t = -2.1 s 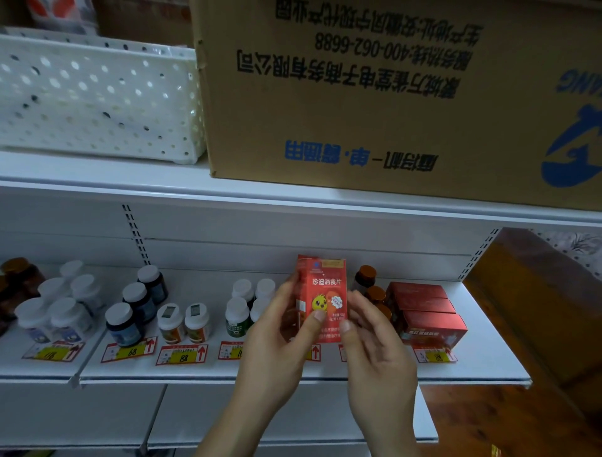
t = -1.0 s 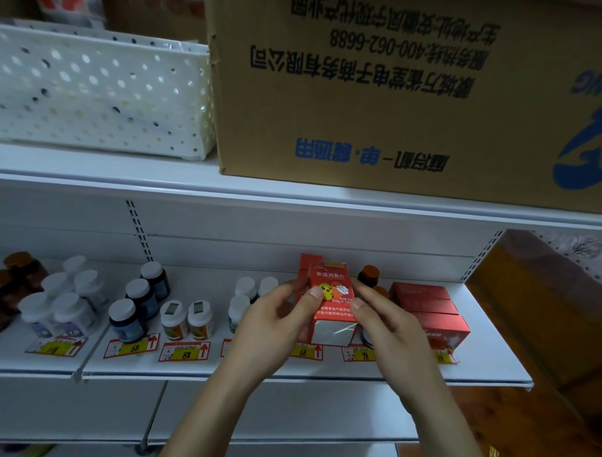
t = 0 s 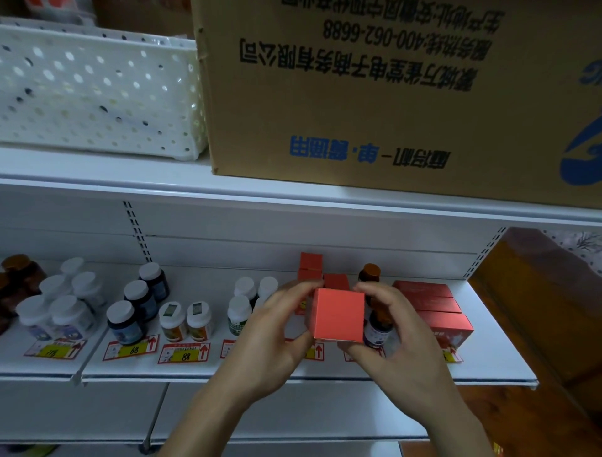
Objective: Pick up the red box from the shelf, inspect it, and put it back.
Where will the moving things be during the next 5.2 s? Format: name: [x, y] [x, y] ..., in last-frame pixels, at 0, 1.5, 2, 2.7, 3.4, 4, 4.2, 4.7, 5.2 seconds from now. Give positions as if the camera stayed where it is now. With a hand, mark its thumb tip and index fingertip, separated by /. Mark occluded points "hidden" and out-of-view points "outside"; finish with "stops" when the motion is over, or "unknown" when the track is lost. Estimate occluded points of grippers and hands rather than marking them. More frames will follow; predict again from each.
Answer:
red medicine box with yellow cartoon: [338, 316] [308, 303] stops
red medicine box with yellow cartoon: hidden hidden [335, 318] [350, 315] [341, 303] [347, 304] [339, 298] [348, 297] [341, 294]
left hand: [318, 327]/[325, 281] [306, 369]/[304, 356] [311, 391]/[311, 375] [344, 327]/[332, 290] [330, 316]/[320, 286] [327, 317]/[324, 295] [317, 307]/[315, 281] [332, 317]/[324, 283] [321, 309]/[324, 284]
right hand: [343, 344]/[357, 285] [314, 313]/[312, 291] [343, 333]/[343, 312] [355, 308]/[354, 278] [359, 325]/[354, 292] [363, 325]/[363, 293] [364, 326]/[372, 290] [372, 326]/[373, 295] [361, 328]/[367, 294]

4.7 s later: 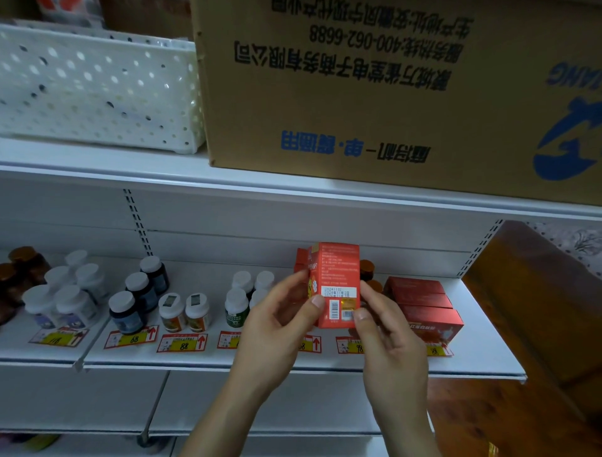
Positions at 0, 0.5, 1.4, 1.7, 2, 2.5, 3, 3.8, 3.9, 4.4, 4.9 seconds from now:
red medicine box with yellow cartoon: [336, 285] [331, 282] [329, 283] [324, 282] [335, 281] [332, 282] [330, 288] [334, 286] [334, 288] [337, 300] [334, 310]
left hand: [321, 302]/[314, 271] [311, 296]/[315, 273] [313, 300]/[311, 268] [308, 291]/[314, 269] [321, 290]/[320, 264] [314, 289]/[317, 264] [305, 285]/[318, 273] [309, 310]/[309, 263] [310, 311]/[310, 264] [319, 315]/[318, 275] [315, 289]/[320, 302]
right hand: [359, 312]/[359, 282] [348, 313]/[355, 282] [345, 311]/[345, 285] [346, 304]/[345, 279] [333, 302]/[351, 274] [350, 298]/[346, 274] [338, 304]/[357, 274] [345, 315]/[358, 276] [343, 315]/[360, 265] [351, 306]/[357, 264] [357, 291]/[345, 277]

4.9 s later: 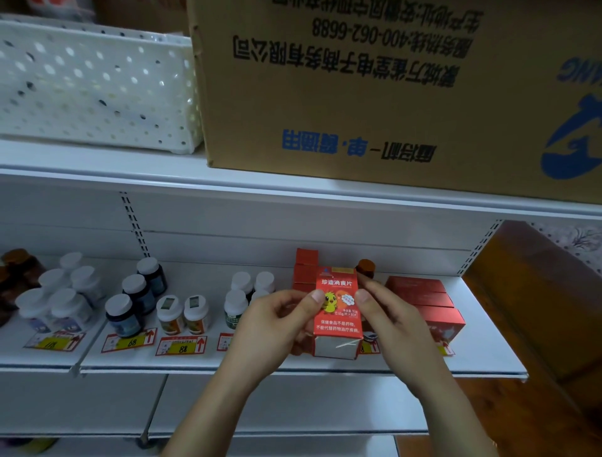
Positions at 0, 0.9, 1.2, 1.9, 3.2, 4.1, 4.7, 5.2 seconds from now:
red medicine box with yellow cartoon: [337, 314] [333, 310] [333, 304] [329, 297] [331, 306] [331, 306] hidden hidden
red medicine box with yellow cartoon: hidden [330, 275] [330, 275] [330, 275] [329, 272] [348, 273] [355, 308] [352, 307]
left hand: [317, 292]/[321, 305] [318, 334]/[318, 284] [322, 326]/[323, 281] [303, 317]/[310, 296] [319, 333]/[318, 321] [337, 288]/[336, 250] [338, 311]/[325, 276] [331, 314]/[330, 281]
right hand: [361, 294]/[348, 279] [344, 325]/[344, 281] [343, 323]/[342, 299] [333, 309]/[328, 289] [339, 282]/[334, 276] [359, 260]/[352, 244] [370, 320]/[371, 294] [364, 336]/[367, 300]

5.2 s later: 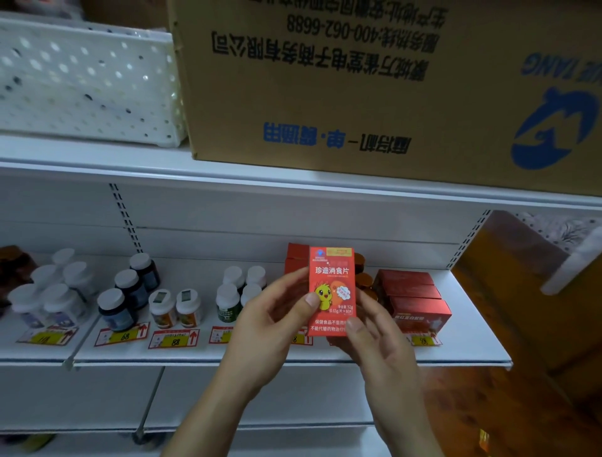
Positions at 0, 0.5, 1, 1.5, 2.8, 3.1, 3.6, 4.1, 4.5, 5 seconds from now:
red medicine box with yellow cartoon: [331, 291] [328, 281] [323, 278] [322, 281] [322, 273] [320, 274] [318, 271] [331, 281] [327, 283] [333, 296]
left hand: [313, 300]/[314, 270] [322, 301]/[307, 262] [307, 294]/[305, 268] [323, 289]/[305, 258] [314, 285]/[305, 248] [311, 286]/[306, 253] [313, 287]/[298, 244] [311, 311]/[308, 259] [307, 305]/[308, 258] [322, 308]/[317, 276]
right hand: [345, 320]/[349, 287] [334, 316]/[347, 282] [343, 310]/[340, 280] [325, 309]/[342, 278] [337, 304]/[337, 273] [332, 302]/[336, 274] [320, 313]/[339, 268] [339, 304]/[349, 247] [330, 316]/[349, 254] [344, 278]/[345, 253]

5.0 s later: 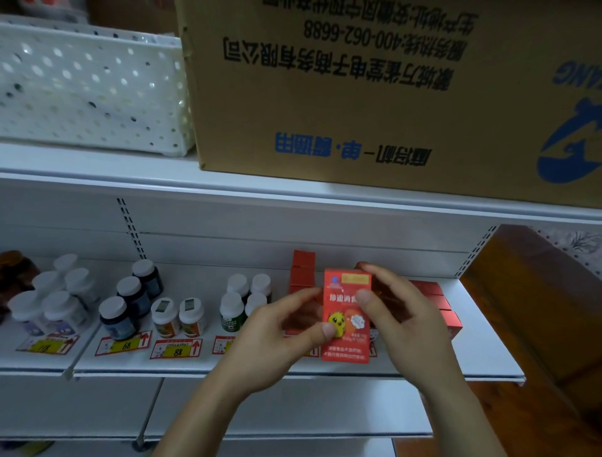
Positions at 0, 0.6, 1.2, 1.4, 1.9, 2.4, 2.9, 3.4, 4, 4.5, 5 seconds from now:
red medicine box with yellow cartoon: [346, 315] [334, 312] [338, 309] [340, 303] [332, 267] [327, 277] [327, 278] hidden hidden hidden hidden
red medicine box with yellow cartoon: [302, 277] [302, 277] [302, 277] [302, 277] [302, 277] [302, 277] [302, 277] [299, 272] [295, 268] [299, 247] [309, 263]
left hand: [334, 326]/[328, 290] [319, 284]/[310, 321] [323, 332]/[326, 289] [333, 323]/[329, 281] [320, 318]/[311, 293] [318, 314]/[311, 297] [314, 315]/[312, 294] [310, 304]/[304, 281] [287, 288]/[299, 273] [279, 264]/[289, 240] [299, 270]/[294, 241]
right hand: [358, 295]/[359, 269] [349, 276]/[337, 275] [345, 326]/[351, 296] [353, 323]/[350, 298] [339, 273]/[335, 256] [331, 284]/[324, 274] [329, 286]/[320, 273] [319, 281]/[301, 274] [313, 279]/[302, 260] [312, 249]/[309, 234] [325, 261]/[326, 247]

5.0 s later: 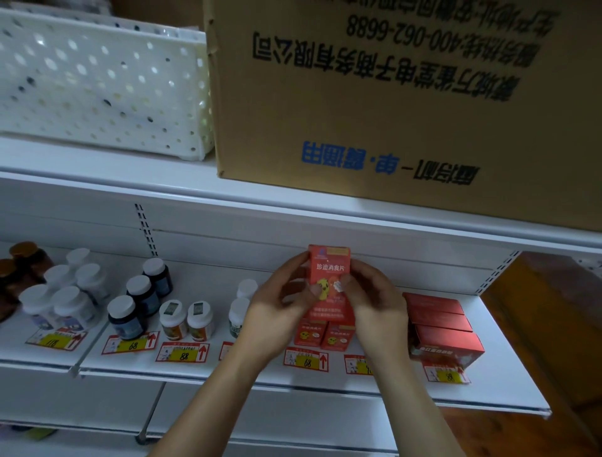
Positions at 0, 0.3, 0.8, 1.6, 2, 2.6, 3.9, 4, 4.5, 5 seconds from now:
red medicine box with yellow cartoon: [329, 283] [327, 306] [328, 323] [325, 326] [327, 325] [330, 322] [325, 313] [327, 313] [329, 310] [337, 319]
left hand: [316, 285]/[311, 253] [311, 311]/[305, 283] [306, 324]/[313, 299] [306, 332]/[302, 299] [314, 327]/[319, 298] [319, 334]/[310, 299] [314, 322]/[307, 285] [314, 322]/[307, 284] [308, 308]/[326, 300] [327, 332]/[320, 290]
right hand: [344, 277]/[346, 261] [337, 317]/[342, 291] [341, 344]/[345, 306] [339, 350]/[342, 318] [338, 353]/[346, 316] [339, 346]/[348, 323] [336, 338]/[343, 313] [337, 339]/[343, 313] [345, 337]/[360, 298] [355, 331]/[359, 308]

